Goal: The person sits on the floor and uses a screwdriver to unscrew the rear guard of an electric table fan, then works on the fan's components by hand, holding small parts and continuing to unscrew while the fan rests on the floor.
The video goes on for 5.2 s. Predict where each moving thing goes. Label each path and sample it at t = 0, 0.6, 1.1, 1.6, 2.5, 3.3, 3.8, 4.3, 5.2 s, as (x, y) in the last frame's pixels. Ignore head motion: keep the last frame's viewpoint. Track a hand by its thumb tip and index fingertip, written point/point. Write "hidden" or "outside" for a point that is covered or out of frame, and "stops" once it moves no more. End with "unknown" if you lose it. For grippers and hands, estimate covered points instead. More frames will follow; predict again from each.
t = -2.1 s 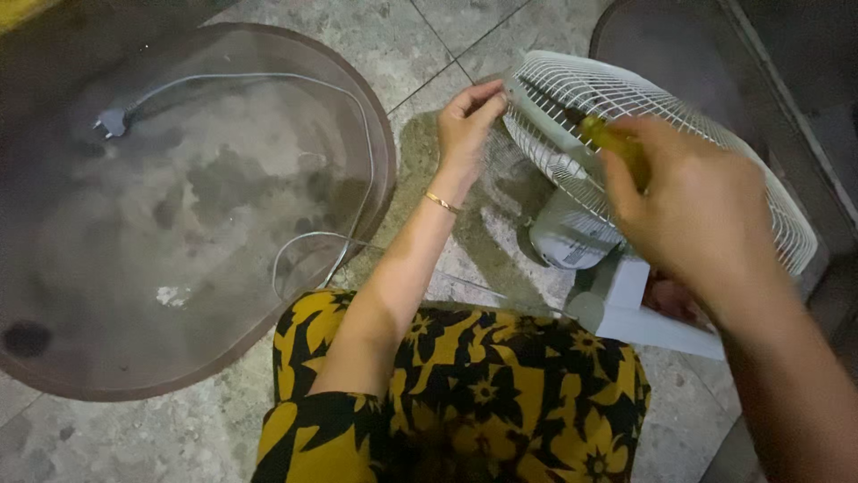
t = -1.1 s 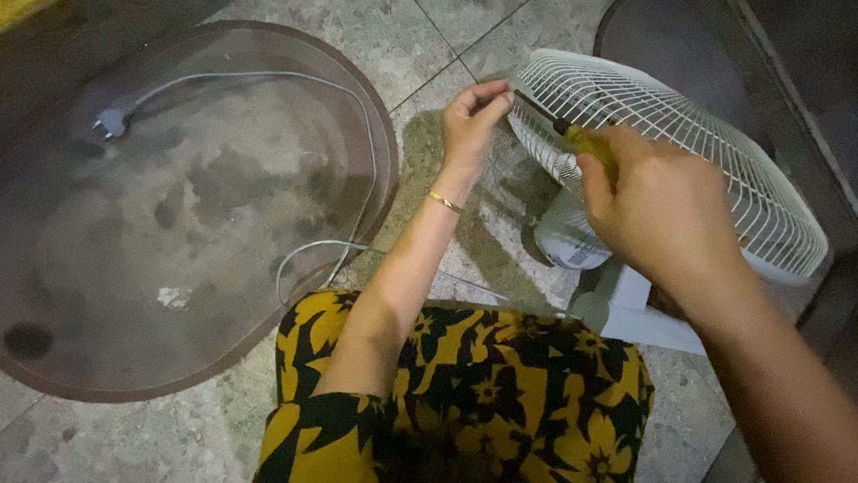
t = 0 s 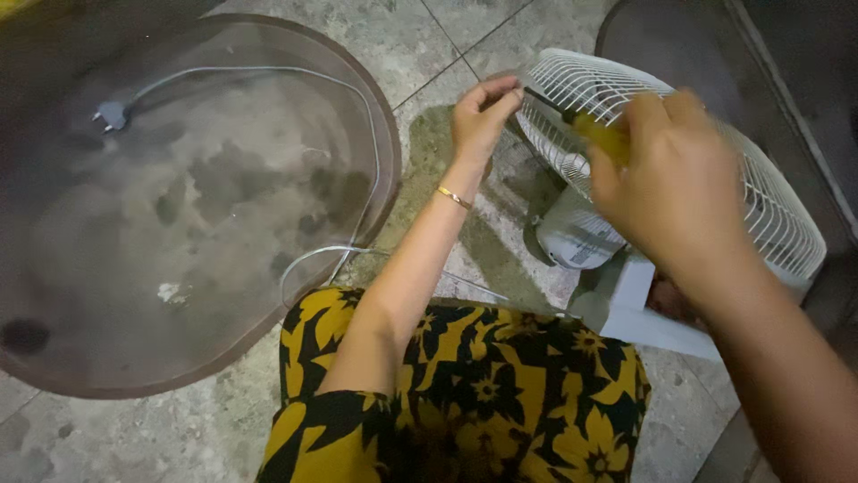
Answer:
yellow-handled screwdriver: (582, 123) (568, 114) (551, 87) (540, 92) (545, 118) (516, 120) (514, 140) (497, 160) (536, 114)
left hand: (516, 94)/(514, 81) (510, 75)/(512, 63) (506, 70)/(506, 68) (501, 67)/(503, 69) (494, 63)/(492, 66) (505, 56)/(500, 66) (493, 60)/(481, 61) (495, 59)/(482, 61) (486, 67)/(493, 68)
right hand: (591, 152)/(628, 132) (578, 141)/(601, 118) (556, 90)/(581, 82) (537, 104)/(574, 105) (552, 157)/(578, 111) (511, 147)/(541, 126) (505, 145)/(522, 150) (494, 129)/(482, 150) (542, 127)/(570, 113)

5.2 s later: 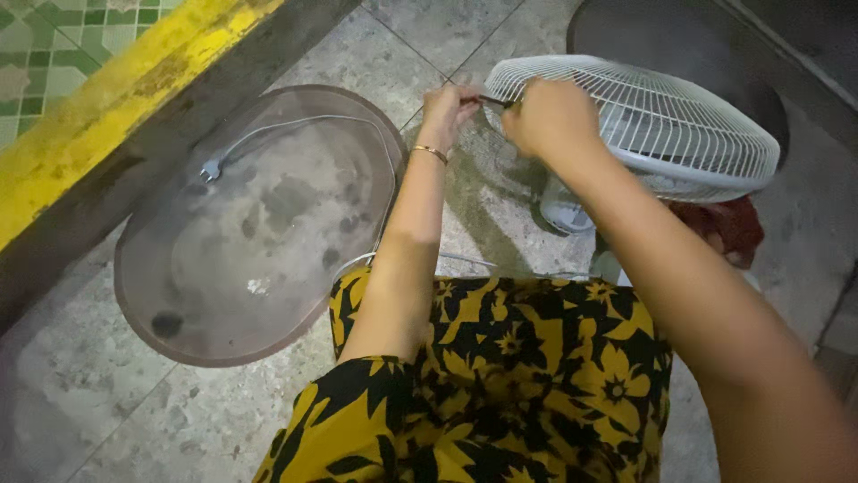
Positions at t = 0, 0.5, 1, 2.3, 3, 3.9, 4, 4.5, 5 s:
yellow-handled screwdriver: (509, 106) (497, 107) (492, 102) (551, 153) (539, 150) (538, 146) (538, 145) (536, 141) (538, 130)
left hand: (471, 83)/(477, 83) (482, 84)/(485, 81) (484, 82)/(485, 81) (484, 112)/(485, 108) (489, 109)/(491, 104) (489, 110)/(492, 105) (489, 110)/(493, 107) (490, 110)/(492, 106) (490, 100)/(490, 100)
right hand: (515, 114)/(539, 99) (517, 124)/(523, 117) (512, 133)/(519, 115) (565, 186)/(584, 169) (550, 178)/(566, 162) (546, 172)/(563, 159) (547, 172)/(564, 157) (546, 166)/(562, 152) (552, 157)/(567, 135)

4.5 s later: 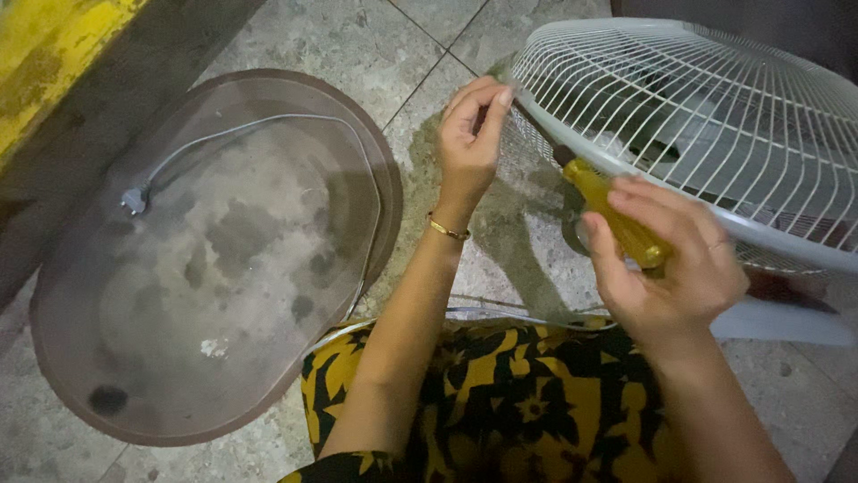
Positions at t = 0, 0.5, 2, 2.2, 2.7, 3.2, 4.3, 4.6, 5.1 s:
yellow-handled screwdriver: (578, 172) (578, 146) (527, 99) (532, 110) hidden hidden hidden (489, 107) (504, 111)
left hand: (504, 98)/(507, 91) (503, 79)/(503, 78) (510, 43)/(510, 35) (499, 48)/(498, 52) (500, 50)/(484, 57) (496, 47)/(486, 53) (491, 31)/(488, 42) (484, 56)/(483, 50) (483, 64)/(489, 64)
right hand: (591, 209)/(619, 195) (597, 186)/(622, 155) (542, 125)/(555, 110) (534, 136)/(563, 100) (501, 121)/(527, 101) (506, 92)/(524, 76) (487, 105)/(491, 97) (514, 98)/(521, 85) (512, 154)/(521, 144)

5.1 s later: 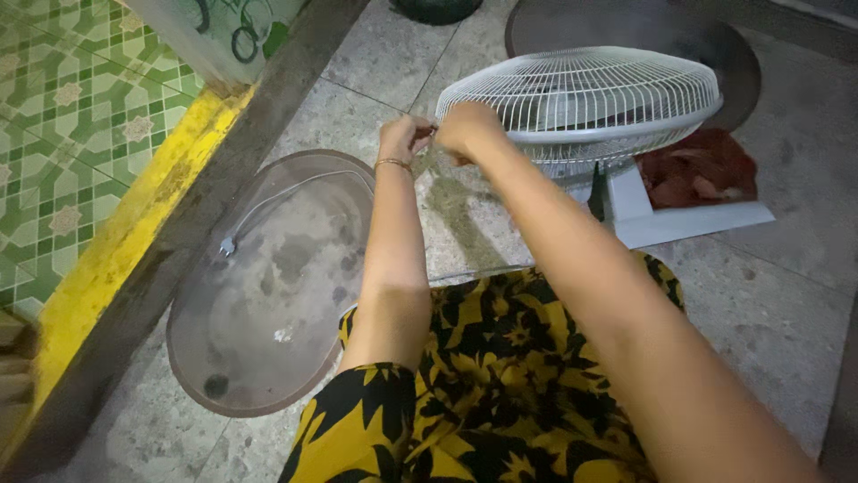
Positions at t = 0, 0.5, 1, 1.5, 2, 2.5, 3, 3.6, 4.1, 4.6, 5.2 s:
yellow-handled screwdriver: (437, 129) (449, 128) (461, 126) (457, 127) (462, 123) (479, 136) (482, 122) (476, 163) (491, 233) (482, 217) (460, 245)
left hand: (429, 113)/(434, 112) (446, 103)/(449, 104) (449, 106)/(446, 113) (452, 106)/(450, 111) (451, 107)/(450, 115) (452, 111)/(452, 118) (457, 105)/(456, 111) (451, 125)/(446, 129) (461, 188)/(462, 199) (467, 195)/(466, 191) (445, 183)/(447, 195)
right hand: (449, 152)/(456, 147) (453, 133)/(455, 131) (468, 133)/(479, 113) (461, 142)/(474, 123) (479, 123)/(481, 119) (477, 147)/(499, 121) (483, 121)/(489, 107) (475, 172)/(484, 165) (491, 237)/(498, 255) (485, 224)/(478, 233) (462, 250)/(455, 263)

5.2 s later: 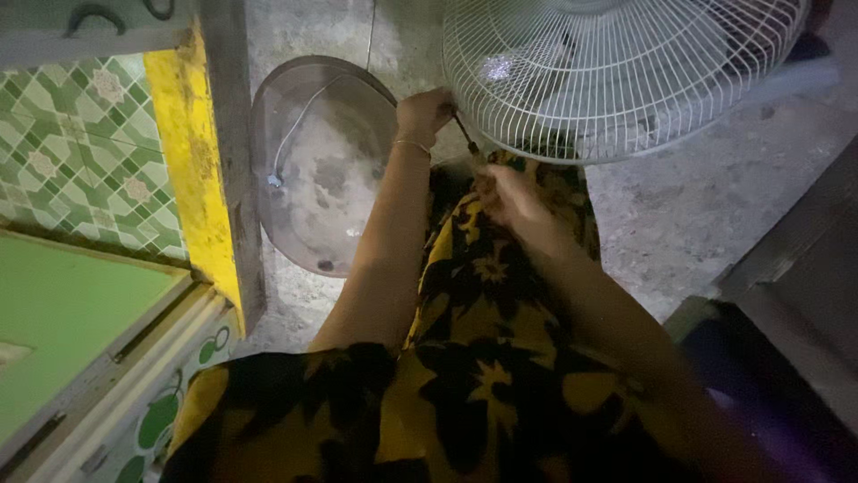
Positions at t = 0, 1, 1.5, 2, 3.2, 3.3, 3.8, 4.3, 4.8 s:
yellow-handled screwdriver: (476, 153) (494, 125) (486, 157) (477, 166) stops
right hand: (478, 156)/(474, 175) (513, 130)/(497, 134) (487, 154)/(481, 165) (474, 163)/(465, 176) (485, 163)/(479, 173) (489, 163)/(480, 172) (489, 178)/(480, 186) (490, 178)/(479, 184) (482, 171)/(474, 182)

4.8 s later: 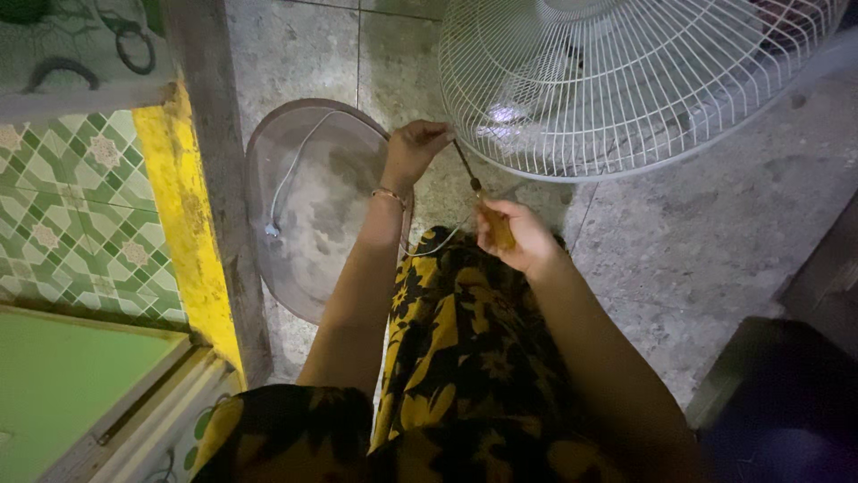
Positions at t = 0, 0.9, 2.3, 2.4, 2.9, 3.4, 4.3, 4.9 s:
yellow-handled screwdriver: (480, 193) (489, 192) (494, 191) (492, 191) (512, 180) (508, 164) (491, 187) (496, 198)
left hand: (455, 128)/(451, 120) (460, 132)/(455, 124) (458, 117)/(458, 114) (460, 117)/(460, 115) (466, 112)/(464, 101) (468, 114)/(465, 102) (453, 116)/(458, 112) (450, 118)/(457, 109)
right hand: (488, 199)/(481, 210) (501, 194)/(492, 204) (508, 200)/(496, 203) (503, 200)/(496, 205) (516, 197)/(519, 191) (515, 186)/(528, 166) (494, 184)/(490, 200) (493, 209)/(502, 210)

